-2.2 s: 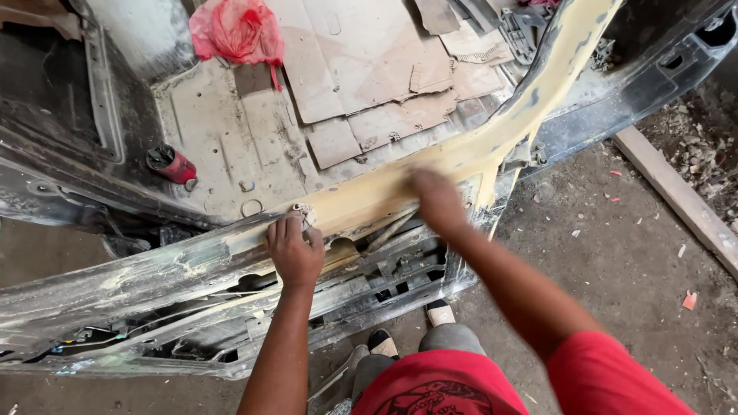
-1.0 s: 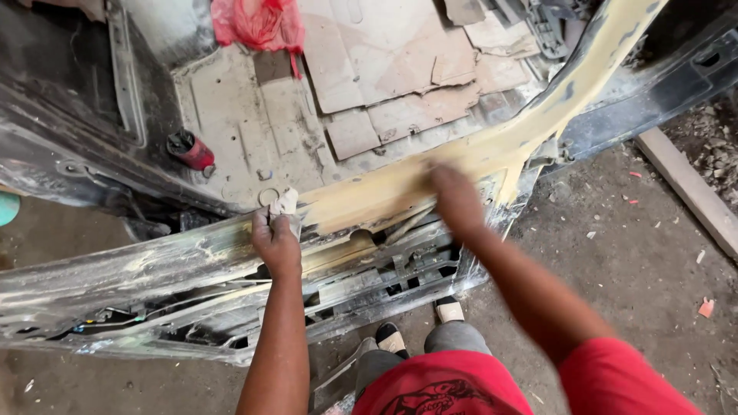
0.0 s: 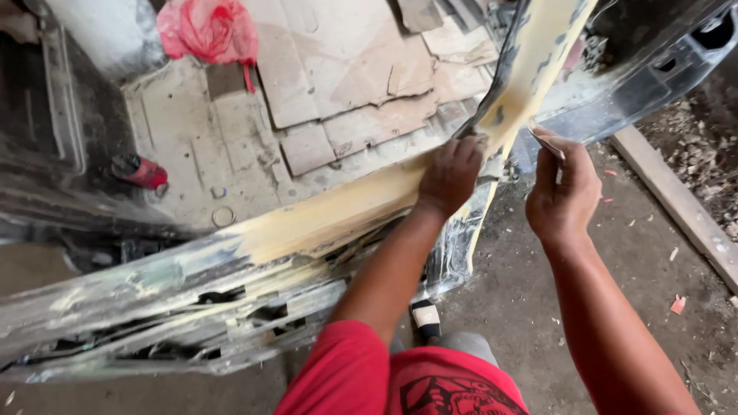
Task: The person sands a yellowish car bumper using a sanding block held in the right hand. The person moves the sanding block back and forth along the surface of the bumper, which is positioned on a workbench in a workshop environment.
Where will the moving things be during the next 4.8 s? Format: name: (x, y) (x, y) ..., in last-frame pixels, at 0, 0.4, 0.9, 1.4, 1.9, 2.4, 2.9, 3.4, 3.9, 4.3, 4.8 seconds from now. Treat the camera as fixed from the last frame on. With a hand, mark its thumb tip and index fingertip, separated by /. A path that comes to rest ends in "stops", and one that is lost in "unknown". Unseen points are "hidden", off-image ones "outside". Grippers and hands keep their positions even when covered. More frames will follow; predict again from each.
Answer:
folded tan sandpaper: (547, 143) (457, 155) (427, 169) (423, 174) (410, 181) (394, 192) (373, 211) (440, 200) (481, 192) (440, 196) (447, 190)
crumpled white rag: (475, 138) (365, 187) (181, 255) (393, 172) (216, 237) (331, 209) (230, 251) (306, 225) (347, 206) (337, 208) (303, 230)
left hand: (479, 160)/(486, 146) (358, 206)/(363, 192) (195, 272)/(188, 258) (404, 188)/(407, 177) (224, 252)/(219, 237) (328, 231)/(336, 211) (246, 263)/(233, 257) (312, 245)/(312, 228) (348, 229)/(351, 211) (344, 230)/(344, 215) (317, 252)/(309, 235)
right hand: (549, 147)/(547, 142) (460, 165)/(457, 156) (433, 176)/(430, 170) (430, 184)/(427, 175) (412, 193)/(410, 183) (394, 208)/(386, 195) (385, 219)/(369, 200) (435, 210)/(445, 188) (470, 200)/(488, 179) (420, 208)/(434, 190) (438, 193)/(449, 186)

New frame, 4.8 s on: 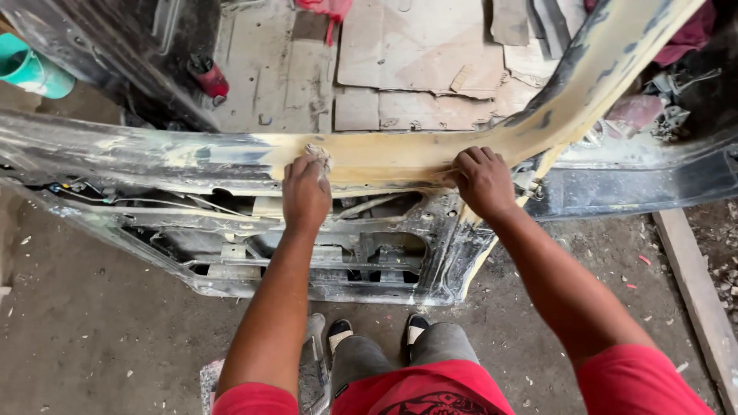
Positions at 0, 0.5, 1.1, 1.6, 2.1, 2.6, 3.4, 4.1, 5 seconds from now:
folded tan sandpaper: (457, 173) (324, 172) (327, 170) (297, 178) (287, 174) (286, 173) (353, 183) (339, 179) (348, 180)
crumpled white rag: (318, 156) (299, 154) (279, 153) (274, 154) stops
left hand: (323, 180)/(322, 162) (300, 179)/(298, 162) (277, 176)/(279, 162) (272, 175)/(277, 158) (272, 173)/(276, 158) (272, 174)/(276, 159) (275, 175)/(276, 163) (271, 174)/(272, 158) (269, 174)/(270, 156)
right hand: (448, 173)/(460, 170) (321, 172)/(317, 167) (322, 168)/(326, 164) (300, 178)/(299, 171) (282, 180)/(283, 176) (288, 177)/(287, 180) (343, 179)/(351, 177) (330, 176)/(341, 177) (337, 174)/(350, 176)

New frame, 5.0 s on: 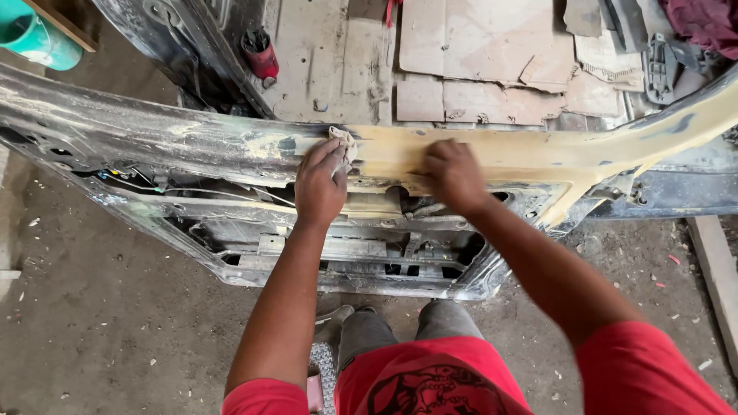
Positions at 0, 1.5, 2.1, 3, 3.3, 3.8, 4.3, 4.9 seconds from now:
folded tan sandpaper: (423, 176) (360, 166) (362, 166) (423, 173) (381, 171) (362, 171) (359, 168) (377, 171)
right hand: (412, 170)/(424, 172) (364, 171)/(359, 161) (365, 175)/(372, 162) (412, 175)/(425, 170) (375, 176)/(387, 168) (365, 179)/(368, 168) (358, 177)/(363, 163) (371, 176)/(377, 167)

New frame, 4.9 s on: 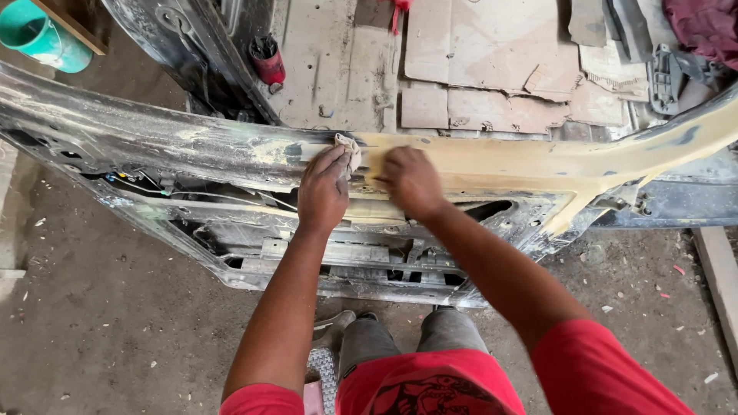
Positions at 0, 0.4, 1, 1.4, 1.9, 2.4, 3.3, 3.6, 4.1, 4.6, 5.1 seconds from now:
folded tan sandpaper: (382, 175) (364, 174) (368, 177) (396, 175) (426, 180) (439, 174) (402, 178) (373, 172) (379, 172) (418, 172) (434, 171)
right hand: (376, 180)/(382, 172) (371, 177)/(376, 178) (367, 182)/(370, 175) (388, 181)/(398, 179) (411, 184)/(426, 180) (422, 175)/(430, 166) (392, 171)/(400, 162) (371, 165)/(379, 164) (377, 172)/(380, 171) (408, 171)/(413, 170) (427, 173)/(434, 172)

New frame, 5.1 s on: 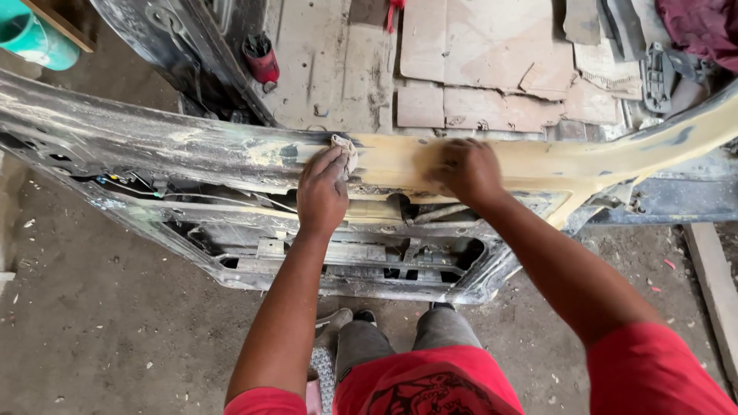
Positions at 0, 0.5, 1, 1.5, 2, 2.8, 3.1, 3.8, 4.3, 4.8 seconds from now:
folded tan sandpaper: (434, 168) (449, 171) (452, 170) (433, 171) (431, 171) (371, 165) (438, 175) (398, 170) (406, 172) (432, 177)
right hand: (427, 171)/(434, 169) (439, 177)/(445, 175) (439, 180)/(449, 174) (421, 183)/(435, 176) (424, 182)/(435, 176) (365, 174)/(371, 158) (426, 186)/(438, 174) (394, 179)/(400, 164) (404, 188)/(408, 173) (424, 188)/(436, 174)

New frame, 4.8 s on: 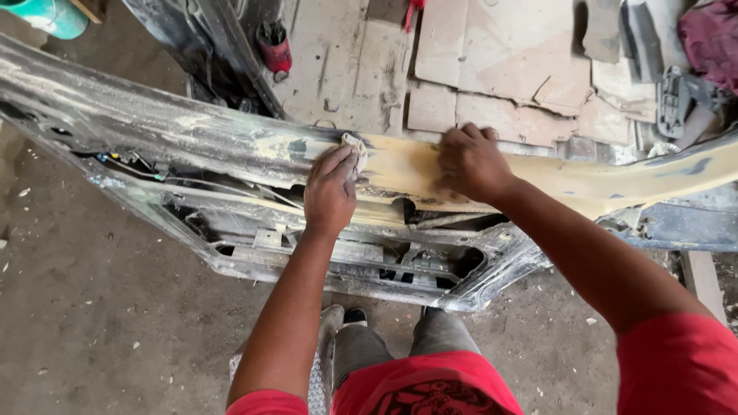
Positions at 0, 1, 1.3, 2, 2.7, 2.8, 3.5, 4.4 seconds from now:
folded tan sandpaper: (444, 181) (447, 183) (383, 173) (555, 214) (535, 215) (541, 216) (554, 231) (533, 208)
crumpled white rag: (355, 149) (353, 151) (347, 149) (474, 182) (452, 180) (393, 167) (411, 165) (346, 147)
left hand: (347, 174)/(356, 154) (345, 175)/(354, 153) (342, 172)/(347, 156) (466, 195)/(485, 176) (435, 191)/(464, 163) (381, 188)/(401, 160) (403, 190)/(424, 162) (349, 161)/(351, 147)
right hand: (435, 191)/(448, 179) (432, 190)/(438, 176) (372, 181)/(376, 162) (557, 208)/(560, 203) (537, 215)/(536, 198) (542, 217)/(539, 201) (556, 230)/(554, 219) (540, 212)/(538, 195)

